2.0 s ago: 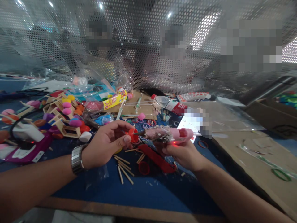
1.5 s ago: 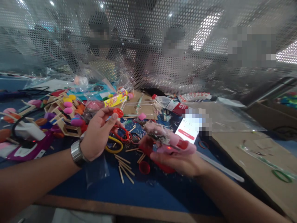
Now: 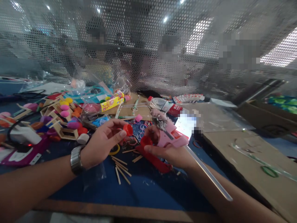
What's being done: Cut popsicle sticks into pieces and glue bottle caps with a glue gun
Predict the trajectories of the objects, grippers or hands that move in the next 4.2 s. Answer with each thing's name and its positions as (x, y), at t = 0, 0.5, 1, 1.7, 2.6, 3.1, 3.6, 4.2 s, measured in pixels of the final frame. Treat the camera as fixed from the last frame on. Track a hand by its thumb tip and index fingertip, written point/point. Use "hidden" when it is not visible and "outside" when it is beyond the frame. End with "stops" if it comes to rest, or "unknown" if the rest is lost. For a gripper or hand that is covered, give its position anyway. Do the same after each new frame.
pink hot glue gun: (168, 131) (169, 131) (173, 139) (169, 146) (169, 148) (174, 144) stops
red bottle cap: (128, 129) (134, 140) (135, 141) (139, 147) stops
red bottle cap: (146, 142) (145, 138) (147, 143) (145, 148) stops
left hand: (129, 131)/(127, 127) (135, 142)/(133, 135) (137, 147)/(134, 136) (140, 155)/(139, 142) (140, 155)/(140, 142) (140, 155)/(138, 141) (138, 155)/(138, 140) (140, 156)/(138, 144)
right hand: (143, 147)/(146, 137) (142, 144)/(141, 133) (139, 151)/(148, 138) (137, 155)/(142, 143) (136, 156)/(142, 142) (140, 156)/(158, 153) unknown

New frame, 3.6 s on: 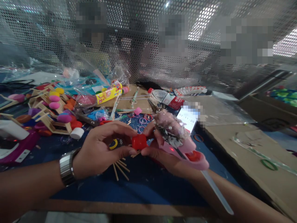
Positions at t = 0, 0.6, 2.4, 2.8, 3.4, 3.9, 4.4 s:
pink hot glue gun: (176, 138) (176, 137) (170, 135) (171, 134) (170, 135) (165, 116) (159, 113)
red bottle cap: (136, 142) (136, 143) (134, 140) (134, 139) (134, 139) (108, 111) (113, 119)
red bottle cap: (142, 142) (142, 142) (139, 141) (141, 140) (140, 139) (109, 114) (113, 121)
left hand: (137, 152)/(137, 135) (138, 152)/(137, 140) (139, 140)/(130, 138) (141, 150)/(141, 138) (135, 143)/(134, 136) (114, 113)/(112, 109) (117, 122)/(117, 116)

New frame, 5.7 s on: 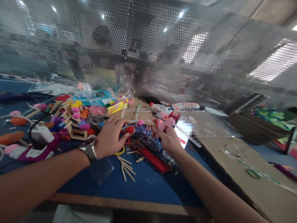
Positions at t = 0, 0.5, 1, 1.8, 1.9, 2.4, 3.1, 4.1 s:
pink hot glue gun: (163, 120) (165, 123) (166, 122) (168, 125) (167, 124) (166, 126) (161, 134) (167, 129)
short wooden stick: hidden hidden hidden hidden hidden (131, 146) (135, 149) (143, 152)
left hand: (127, 134)/(129, 126) (131, 172)/(131, 172) (135, 171)/(134, 172) (138, 171)/(141, 176) (139, 171)/(141, 176) (138, 144)/(140, 136) (143, 152)/(138, 151) (146, 168)/(148, 140)
right hand: (151, 127)/(151, 122) (153, 127)/(152, 124) (154, 128)/(152, 123) (154, 128)/(155, 129) (153, 129)/(154, 129) (154, 130)/(153, 130) (139, 144)/(141, 143) (145, 141)/(152, 133)

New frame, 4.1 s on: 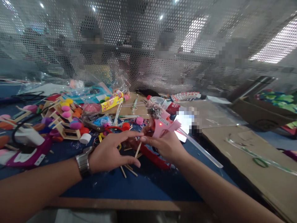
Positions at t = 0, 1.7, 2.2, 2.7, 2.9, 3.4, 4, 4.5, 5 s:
pink hot glue gun: (162, 123) hidden (169, 115) (160, 116) (157, 120) (162, 119) (156, 129) (155, 131) (155, 132)
short wooden stick: (138, 149) (122, 133) (124, 130) (118, 120) (119, 120) (124, 128) (126, 137) (126, 139) (126, 140)
red utility knife: (154, 157) hidden (139, 108) stops
left hand: (142, 166)/(143, 136) (129, 146)/(120, 121) (131, 142)/(122, 120) (125, 128)/(118, 114) (125, 127)/(118, 113) (131, 138)/(123, 118) (133, 156)/(125, 126) (134, 161)/(126, 128) (133, 162)/(126, 128)

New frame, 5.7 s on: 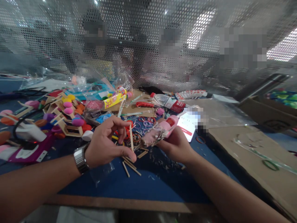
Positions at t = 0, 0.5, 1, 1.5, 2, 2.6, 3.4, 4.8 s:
pink hot glue gun: (160, 131) (161, 131) (160, 131) (160, 131) (161, 129) (162, 129) (162, 128) (163, 125)
short wooden stick: (131, 139) (132, 140) (132, 140) (132, 141) (132, 141) (132, 142) (133, 143) (134, 147)
left hand: (140, 162)/(131, 126) (140, 164)/(131, 127) (140, 165)/(132, 127) (140, 165)/(132, 128) (139, 167)/(132, 128) (139, 168)/(133, 129) (139, 171)/(133, 130) (140, 175)/(135, 133)
right hand: (149, 141)/(154, 138) (149, 140)/(157, 139) (149, 140)/(156, 139) (150, 139)/(155, 138) (150, 139)/(156, 138) (152, 137)/(155, 137) (153, 135)/(157, 136) (157, 134)/(163, 136)

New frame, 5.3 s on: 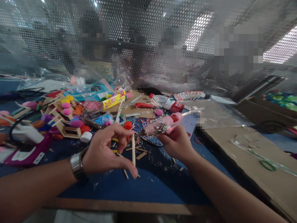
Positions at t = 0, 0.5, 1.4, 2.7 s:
pink hot glue gun: (163, 125) (172, 117) (165, 117) (159, 127)
short wooden stick: (134, 151) (129, 140) (119, 121) (104, 103)
left hand: (140, 180)/(135, 136) (137, 165)/(130, 126) (127, 129)/(118, 114) (106, 103)/(105, 101)
right hand: (157, 134)/(163, 137) (158, 124)/(165, 128) (155, 122)/(163, 120) (140, 143)/(149, 139)

